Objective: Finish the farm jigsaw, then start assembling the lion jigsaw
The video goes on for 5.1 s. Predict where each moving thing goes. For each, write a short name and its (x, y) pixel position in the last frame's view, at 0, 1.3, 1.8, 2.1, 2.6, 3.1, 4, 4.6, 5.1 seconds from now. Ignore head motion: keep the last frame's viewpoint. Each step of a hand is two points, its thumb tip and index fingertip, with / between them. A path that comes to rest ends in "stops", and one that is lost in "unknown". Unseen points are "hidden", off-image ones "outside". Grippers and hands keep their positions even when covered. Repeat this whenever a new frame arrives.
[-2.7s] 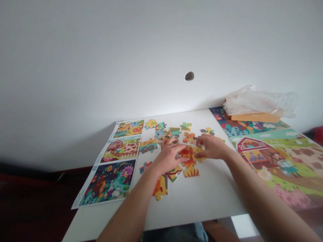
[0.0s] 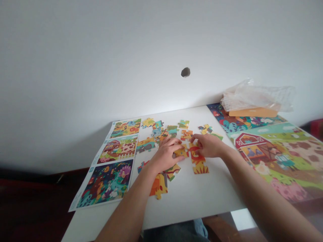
yellow puzzle piece with red grass: (200, 168) (200, 168) (200, 168) (200, 168) (200, 168) (200, 168) (200, 168) (200, 168) (208, 175)
yellow puzzle piece with mane edge: (181, 152) (182, 153) (180, 152) (178, 151) (182, 154) (183, 154) (186, 153) (185, 150) (189, 148)
left hand: (183, 157)/(184, 150) (187, 158)/(188, 152) (182, 155)/(184, 149) (182, 154)/(182, 149) (185, 158)/(188, 153) (188, 158)/(191, 153) (187, 157)/(190, 154) (188, 156)/(189, 155) (189, 156)/(198, 156)
right hand: (199, 151)/(192, 143) (196, 151)/(191, 144) (196, 151)/(190, 143) (195, 165)/(189, 145) (194, 164)/(186, 145) (193, 159)/(188, 144) (194, 149)/(194, 144) (194, 147)/(194, 142) (207, 180)/(204, 169)

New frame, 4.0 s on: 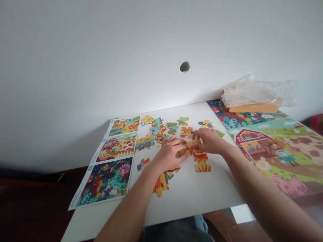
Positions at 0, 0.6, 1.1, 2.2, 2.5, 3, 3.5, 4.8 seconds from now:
lion face puzzle piece: (199, 153) (198, 152) (199, 147) (198, 150) (198, 150) (198, 150) (198, 150) (190, 154)
yellow puzzle piece with red grass: (203, 166) (203, 166) (209, 172) (203, 169) (203, 168) (202, 168) (203, 168) (194, 171)
yellow puzzle piece with mane edge: (186, 150) (185, 148) (189, 144) hidden hidden (187, 149) hidden (179, 151)
left hand: (187, 154)/(190, 151) (188, 154)/(189, 152) (189, 154)/(198, 152) (191, 156)/(198, 155) (191, 156)/(198, 157) (189, 156)/(199, 158) (191, 155)/(198, 155) (179, 155)/(187, 159)
right hand: (194, 146)/(194, 141) (194, 144)/(194, 139) (208, 177)/(205, 166) (205, 170)/(197, 160) (207, 168)/(198, 158) (208, 169)/(198, 157) (209, 168)/(199, 159) (192, 142)/(189, 141)

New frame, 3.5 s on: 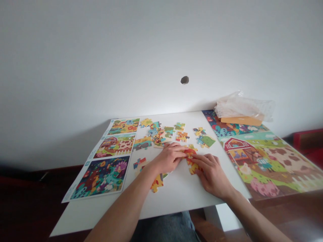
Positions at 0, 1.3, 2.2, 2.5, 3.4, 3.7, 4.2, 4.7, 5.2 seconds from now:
lion face puzzle piece: (191, 153) (183, 156) stops
yellow puzzle piece with red grass: (194, 168) (186, 170) stops
giraffe-patterned puzzle piece: (158, 139) hidden (164, 139) (164, 138) (170, 137) (171, 135) (170, 136) (171, 138) (168, 142)
orange spotted puzzle piece: (182, 136) (182, 136) (182, 134) (182, 133) (180, 133) (180, 133) (181, 133) (184, 132) (187, 132)
left hand: (184, 157)/(190, 157) (174, 157)/(181, 161) (164, 143)/(165, 132) (163, 143)/(164, 131) (169, 143)/(170, 132) (168, 141)/(171, 132) (156, 140)/(159, 135) (159, 139)/(160, 136) (165, 139)/(166, 136)
right hand: (199, 170)/(191, 161) (186, 145)/(183, 145) (177, 140)/(177, 133) (179, 138)/(179, 130) (174, 137)/(175, 138) (178, 134)/(177, 135) (180, 135)/(178, 134) (180, 134)/(176, 133) (174, 141)/(171, 137)

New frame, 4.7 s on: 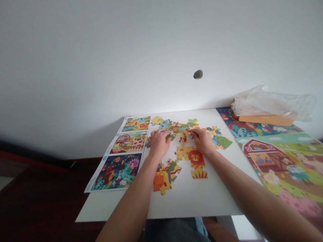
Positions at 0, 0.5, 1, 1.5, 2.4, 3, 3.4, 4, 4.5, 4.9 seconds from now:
lion face puzzle piece: (196, 159) (196, 159) (196, 159) (196, 159) (196, 159) (196, 159) (196, 159) (200, 159) (202, 158) (203, 158)
yellow puzzle piece with red grass: (199, 173) (199, 173) (199, 173) (199, 173) (199, 173) (199, 173) (199, 173) (204, 171) (207, 167) (209, 166)
giraffe-patterned puzzle piece: (183, 136) (179, 141) (177, 140) (176, 142) (176, 143) (176, 142) (177, 142) (175, 144) (177, 148) (177, 149)
left hand: (170, 138)/(171, 134) (176, 138)/(177, 134) (174, 138)/(175, 133) (172, 139)/(173, 137) (173, 140)/(173, 137) (175, 140)/(173, 136) (175, 140)/(174, 137) (173, 141)/(173, 138) (174, 144)/(176, 140) (174, 144)/(177, 141)
right hand: (192, 132)/(188, 132) (186, 140)/(182, 135) (187, 147)/(183, 133) (186, 147)/(183, 134) (186, 146)/(183, 135) (186, 146)/(183, 136) (186, 146)/(183, 136) (187, 145)/(184, 136) (190, 143)/(187, 136) (190, 143)/(187, 136)

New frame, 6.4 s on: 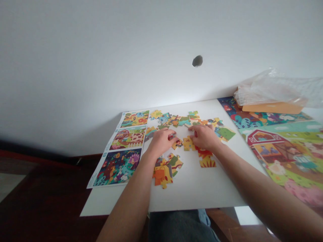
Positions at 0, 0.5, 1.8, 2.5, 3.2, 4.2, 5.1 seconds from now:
giraffe-patterned puzzle piece: (177, 143) (178, 140) (179, 135) (180, 135) (181, 135) (179, 134) (179, 134)
left hand: (177, 138)/(176, 134) (179, 137)/(178, 134) (174, 135)/(179, 131) (174, 135)/(180, 133) (178, 136)/(183, 135) (169, 133)/(175, 129) (168, 132)/(172, 129)
right hand: (193, 136)/(189, 131) (193, 135)/(189, 131) (191, 136)/(188, 132) (192, 137)/(188, 132) (192, 137)/(188, 132) (192, 134)/(188, 131) (196, 127)/(198, 119)

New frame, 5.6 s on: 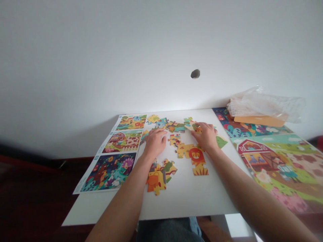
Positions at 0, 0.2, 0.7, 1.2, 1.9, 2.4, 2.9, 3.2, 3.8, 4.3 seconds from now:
green and yellow striped puzzle piece: (169, 169) (169, 169) (169, 169) (169, 169) (169, 169) (169, 169) (170, 173) (172, 173) (167, 158) (166, 147)
orange and yellow puzzle piece: (156, 181) (156, 181) (156, 181) (156, 181) (156, 181) (156, 181) (158, 188) (155, 191) hidden hidden
red and blue puzzle piece: hidden hidden hidden hidden hidden (150, 164) (150, 164) (150, 164) (149, 156) (148, 146)
left hand: (164, 137)/(168, 133) (165, 136)/(169, 132) (169, 139)/(173, 136) (169, 139)/(173, 137) (161, 132)/(165, 130) (142, 144)/(145, 141) (164, 190)/(165, 173) (160, 191)/(159, 176) (168, 173)/(172, 156) (167, 158)/(170, 145)
right hand: (194, 130)/(196, 125) (199, 125)/(202, 119) (191, 135)/(196, 123) (195, 134)/(196, 124) (188, 136)/(188, 127) (180, 151)/(175, 146) (201, 133)/(193, 131) (198, 134)/(191, 132) (192, 140)/(185, 137) (178, 149)/(172, 140)

